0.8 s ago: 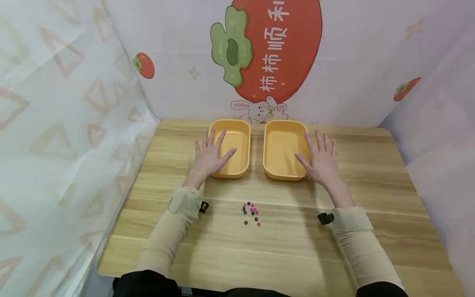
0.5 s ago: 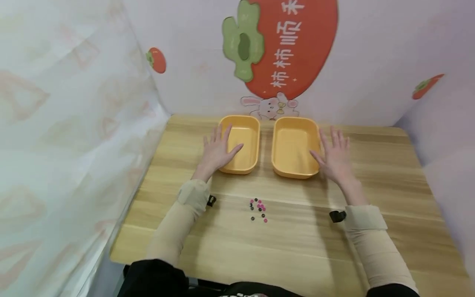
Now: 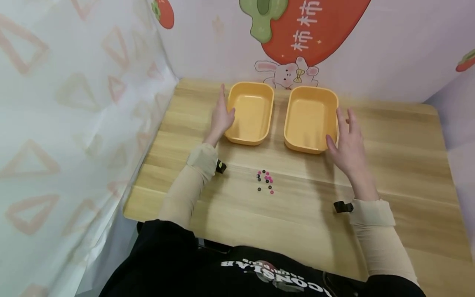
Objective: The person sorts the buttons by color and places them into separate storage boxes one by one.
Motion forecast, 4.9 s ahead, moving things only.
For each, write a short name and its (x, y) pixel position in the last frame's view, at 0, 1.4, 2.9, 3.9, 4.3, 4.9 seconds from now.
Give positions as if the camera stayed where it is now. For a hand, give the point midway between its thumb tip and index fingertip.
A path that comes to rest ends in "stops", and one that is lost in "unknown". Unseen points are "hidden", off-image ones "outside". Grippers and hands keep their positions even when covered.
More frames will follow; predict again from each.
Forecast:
small black button: (259, 180) (260, 178) (276, 155) (257, 118) (250, 113) (243, 126)
left hand: (228, 95) (227, 100) (229, 104) stops
right hand: (335, 121) (257, 178) (276, 156) (256, 117) (248, 113) (242, 116)

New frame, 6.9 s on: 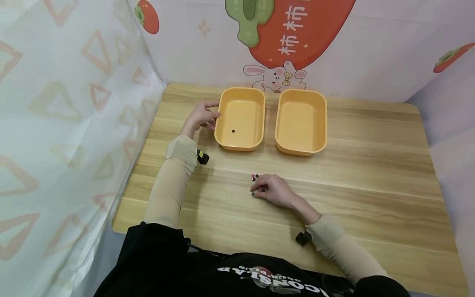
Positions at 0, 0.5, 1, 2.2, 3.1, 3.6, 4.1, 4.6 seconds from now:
small black button: (253, 194) (254, 194) (254, 191) (279, 156) (272, 128) (256, 118) (244, 119) (242, 127)
right hand: (252, 196) (253, 196) (254, 192) (280, 156) (271, 128) (255, 118) (243, 116) (249, 123)

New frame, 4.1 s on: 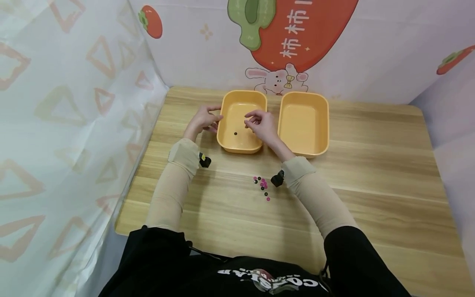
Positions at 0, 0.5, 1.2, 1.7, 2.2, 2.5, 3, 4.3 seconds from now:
small black button: (256, 181) (256, 181) (256, 181) (256, 181) (256, 180) (257, 180) (259, 176) (269, 171)
right hand: (245, 119) (251, 125) (259, 164) (254, 183) (254, 183) (255, 182) (257, 179) (268, 172)

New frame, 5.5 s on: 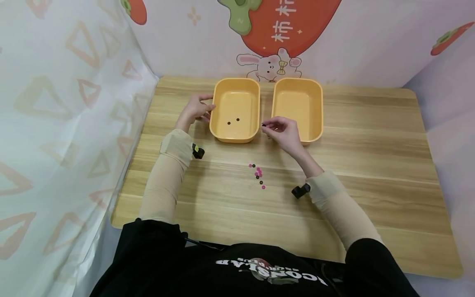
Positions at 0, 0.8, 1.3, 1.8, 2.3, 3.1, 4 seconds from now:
small black button: (263, 125) (246, 108) (248, 122) stops
small black button: (254, 166) (254, 166) (254, 166) (254, 166) (254, 166) (255, 164) (264, 156)
right hand: (263, 125) (244, 109) (246, 111) (254, 133) (259, 157) (255, 166) (264, 158)

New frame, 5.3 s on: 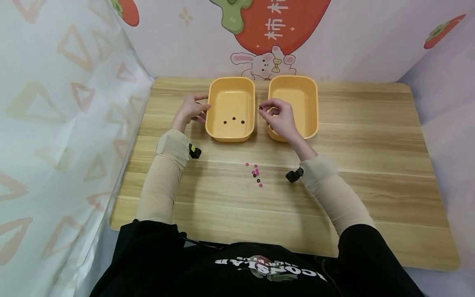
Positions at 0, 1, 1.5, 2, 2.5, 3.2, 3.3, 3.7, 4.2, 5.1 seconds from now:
small black button: (260, 107) (242, 109) (248, 116) stops
small black button: (258, 181) (258, 181) (258, 181) (258, 181) (258, 181) (257, 178) (258, 177) (258, 178) (261, 174) (265, 154)
right hand: (260, 108) (242, 108) (257, 124) (268, 167) (260, 180) (257, 181) (258, 181) (258, 181) (261, 177) (266, 156)

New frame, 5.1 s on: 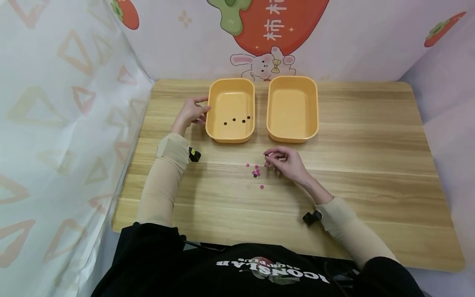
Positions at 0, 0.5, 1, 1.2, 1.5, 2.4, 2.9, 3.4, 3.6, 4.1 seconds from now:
small black button: (266, 155) (258, 135) (251, 121) (243, 112) (237, 108) (240, 120) stops
right hand: (266, 157) (258, 136) (249, 121) (242, 113) (236, 108) (247, 147) (254, 177) stops

